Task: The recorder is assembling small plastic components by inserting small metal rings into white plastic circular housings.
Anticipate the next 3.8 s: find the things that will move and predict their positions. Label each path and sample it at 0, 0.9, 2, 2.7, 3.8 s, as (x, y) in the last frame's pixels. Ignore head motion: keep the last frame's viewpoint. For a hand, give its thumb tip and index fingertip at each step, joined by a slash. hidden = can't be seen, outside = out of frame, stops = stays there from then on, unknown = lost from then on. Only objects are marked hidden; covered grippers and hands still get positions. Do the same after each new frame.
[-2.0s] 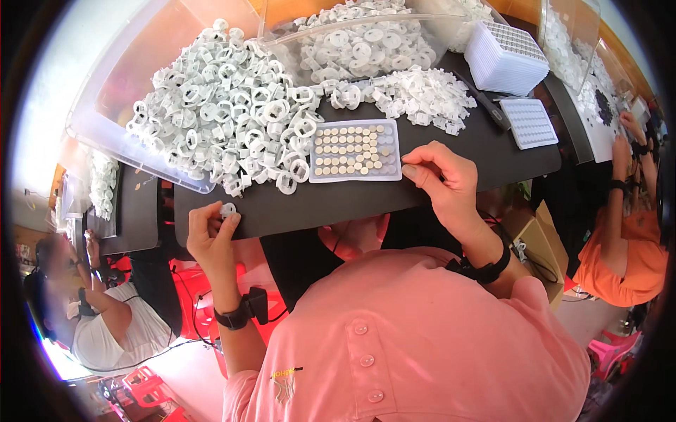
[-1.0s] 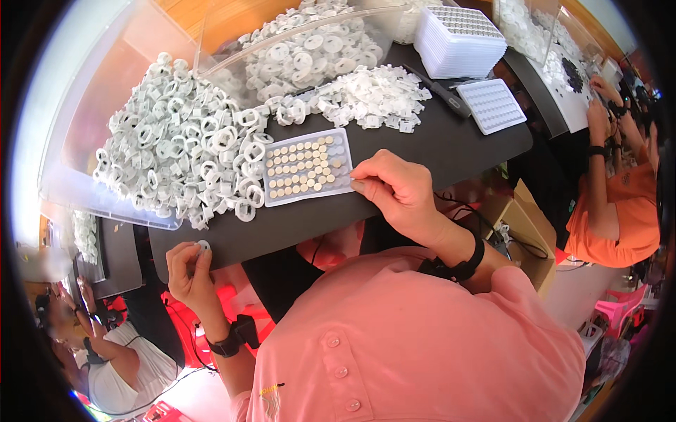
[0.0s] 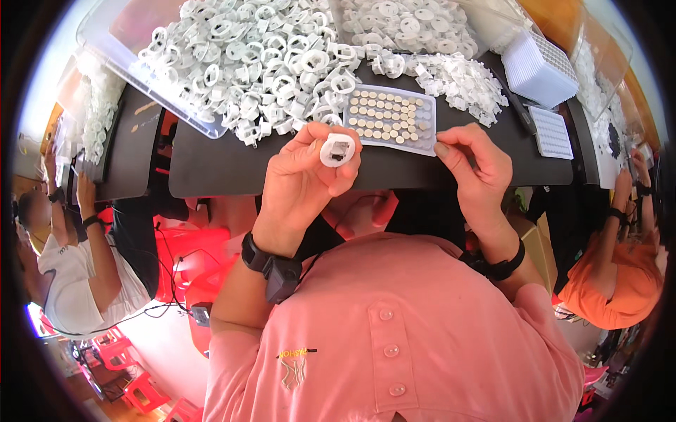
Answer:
white round plastic housing: (338, 150) (351, 157) (337, 153) (342, 154) (338, 149)
left hand: (312, 141)/(329, 139) (330, 159)/(347, 141) (322, 156)/(333, 132) (327, 158)/(339, 134) (327, 153)/(339, 133)
right hand: (438, 148)/(441, 142) (357, 149)/(362, 146) (430, 125)/(428, 118) (436, 125)/(433, 118) (345, 156)/(352, 150)

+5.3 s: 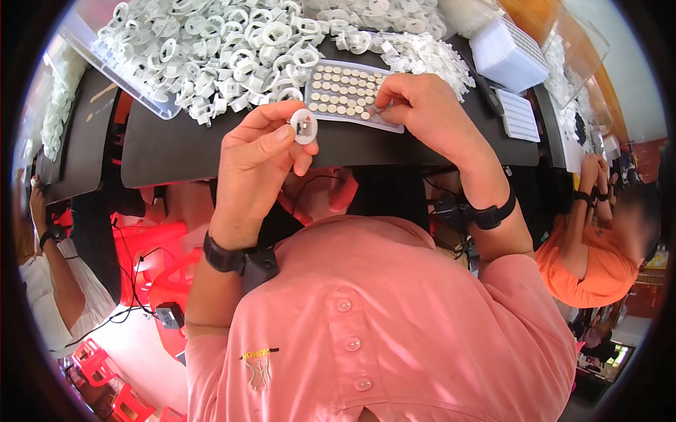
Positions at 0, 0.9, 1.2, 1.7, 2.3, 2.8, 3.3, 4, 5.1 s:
white round plastic housing: (303, 127) (304, 119) (303, 119) (302, 121) (299, 114) (295, 110) (303, 120) (322, 122) (330, 120)
left hand: (285, 127)/(301, 103) (287, 114)/(305, 101) (286, 113)/(305, 98) (287, 117)/(308, 105) (281, 107)/(303, 97) (278, 103)/(303, 92) (287, 115)/(308, 99) (329, 136)/(329, 100) (339, 134)/(336, 102)
right hand: (389, 114)/(387, 105) (312, 119)/(319, 119) (311, 120)/(320, 119) (308, 120)/(319, 116) (302, 112)/(316, 109) (305, 106)/(308, 107) (310, 113)/(322, 109) (334, 122)/(337, 111) (341, 114)/(346, 111)

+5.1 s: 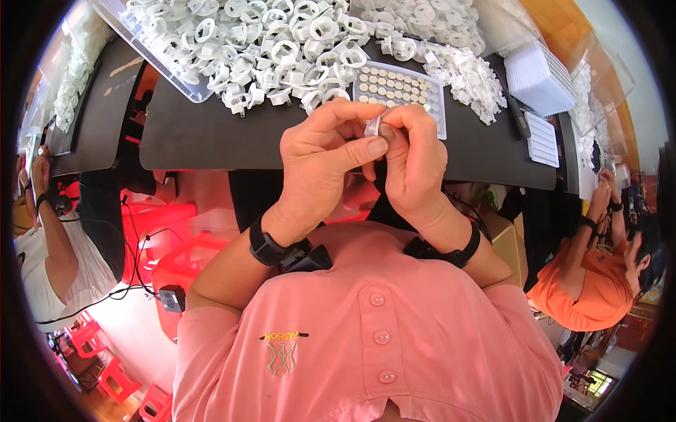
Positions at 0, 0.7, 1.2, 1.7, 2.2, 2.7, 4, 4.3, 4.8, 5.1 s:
white round plastic housing: (373, 128) (371, 127) (372, 131) (378, 130) (371, 136) (369, 138) (356, 123) (357, 123) (353, 124) (355, 131)
small translucent plastic cover: hidden hidden hidden hidden hidden (479, 125) (473, 131) (432, 120) (361, 129) (359, 134)
left hand: (380, 142)/(381, 110) (376, 143)/(379, 110) (381, 145)/(381, 117) (385, 148)/(385, 116) (368, 147)/(374, 113) (366, 152)/(369, 115) (336, 124)/(361, 104) (335, 125)/(355, 101) (332, 114)/(353, 100) (336, 117)/(355, 106)
right hand: (385, 123)/(390, 120) (384, 128)/(388, 124) (381, 138)/(387, 133) (386, 140)/(390, 133) (497, 129)/(499, 124) (482, 132)/(485, 129) (478, 135)/(488, 134) (441, 122)/(447, 114) (371, 124)/(374, 123) (372, 128)/(372, 128)

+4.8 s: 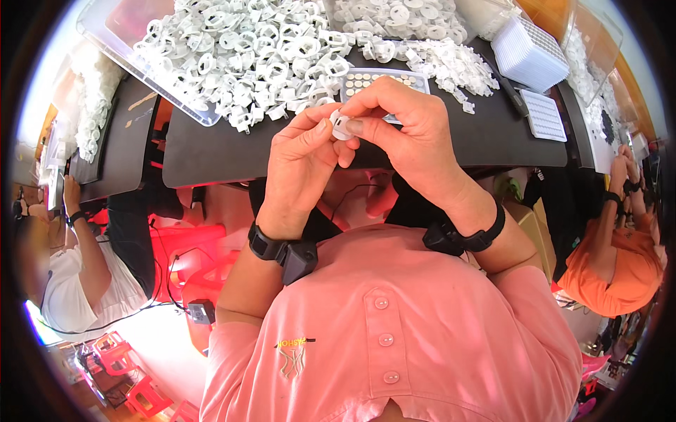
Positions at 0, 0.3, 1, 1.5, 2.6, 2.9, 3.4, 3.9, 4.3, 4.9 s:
white round plastic housing: (340, 124) (344, 131) (354, 138) hidden hidden hidden hidden hidden hidden hidden
white round plastic housing: hidden hidden hidden hidden (349, 123) (354, 137) (360, 120) hidden hidden hidden
small translucent plastic cover: (344, 127) (346, 133) (355, 136) hidden hidden hidden hidden hidden hidden hidden
left hand: (321, 118)/(340, 105) (325, 121)/(342, 109) (338, 127)/(350, 114) (275, 131)/(264, 117) (336, 136)/(339, 109) (333, 125)/(352, 124) (339, 109)/(358, 109) outside outside (309, 16)/(290, 5)
right hand: (353, 121)/(355, 120) (358, 125)/(356, 125) (357, 137)/(354, 125) (400, 55)/(399, 47) (358, 116)/(354, 111) (356, 122)/(350, 116) (369, 134)/(362, 104) (276, 224)/(286, 161) (315, 208)/(318, 151) (306, 220)/(317, 170)

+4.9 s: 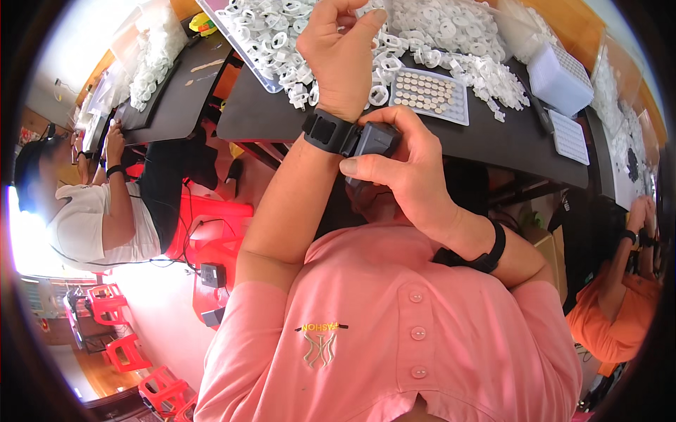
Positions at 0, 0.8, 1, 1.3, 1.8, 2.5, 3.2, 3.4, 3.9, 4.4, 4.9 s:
white round plastic housing: hidden (368, 106) (384, 114) (401, 113) stops
small metal button cell: hidden hidden hidden hidden hidden (439, 112) (442, 101) (403, 108) hidden hidden hidden
left hand: (377, 14)/(362, 4) (348, 100)/(367, 88) (367, 110)/(385, 96) (383, 106)/(400, 98) (377, 95)/(396, 91) (379, 98)/(399, 90) (383, 102)/(403, 97) (388, 99)/(405, 96) (389, 102)/(401, 100) (385, 99)/(399, 98) (384, 99)/(398, 96)
right hand: (349, 168)/(365, 133) (492, 350)/(472, 334) (554, 301)/(531, 285) (466, 111)/(469, 107) (453, 113)/(448, 108) (451, 111)/(445, 107) (447, 107)/(446, 97) (412, 114)/(413, 103) (407, 112)/(410, 112) (403, 110)/(408, 111) (403, 114)/(409, 116)

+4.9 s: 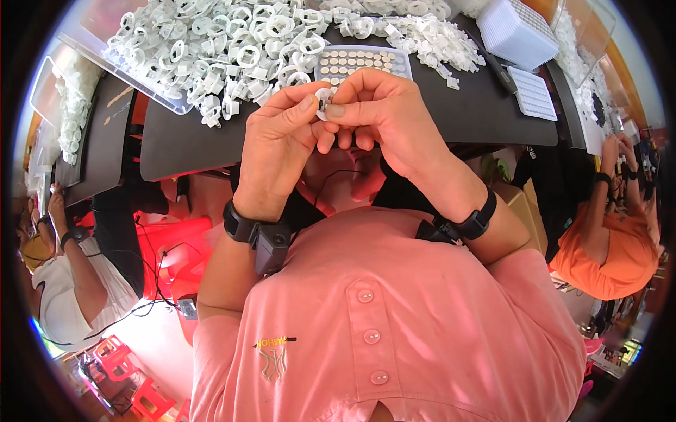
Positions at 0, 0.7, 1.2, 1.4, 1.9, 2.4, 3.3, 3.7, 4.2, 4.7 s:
left hand: (305, 94)/(324, 84) (314, 99)/(330, 90) (315, 100)/(330, 93) (313, 102)/(329, 96) (311, 105)/(327, 98) (306, 100)/(326, 92) (294, 98)/(323, 85) (293, 102)/(319, 90) (298, 104)/(322, 89) unknown
right hand: (332, 108)/(340, 109) (343, 116)/(345, 111) (338, 113)/(345, 110) (337, 116)/(346, 114) (336, 118)/(345, 113) (337, 117)/(341, 112) (361, 108)/(367, 104) (399, 91)/(398, 84) (389, 89)/(389, 81) (385, 82)/(381, 77)

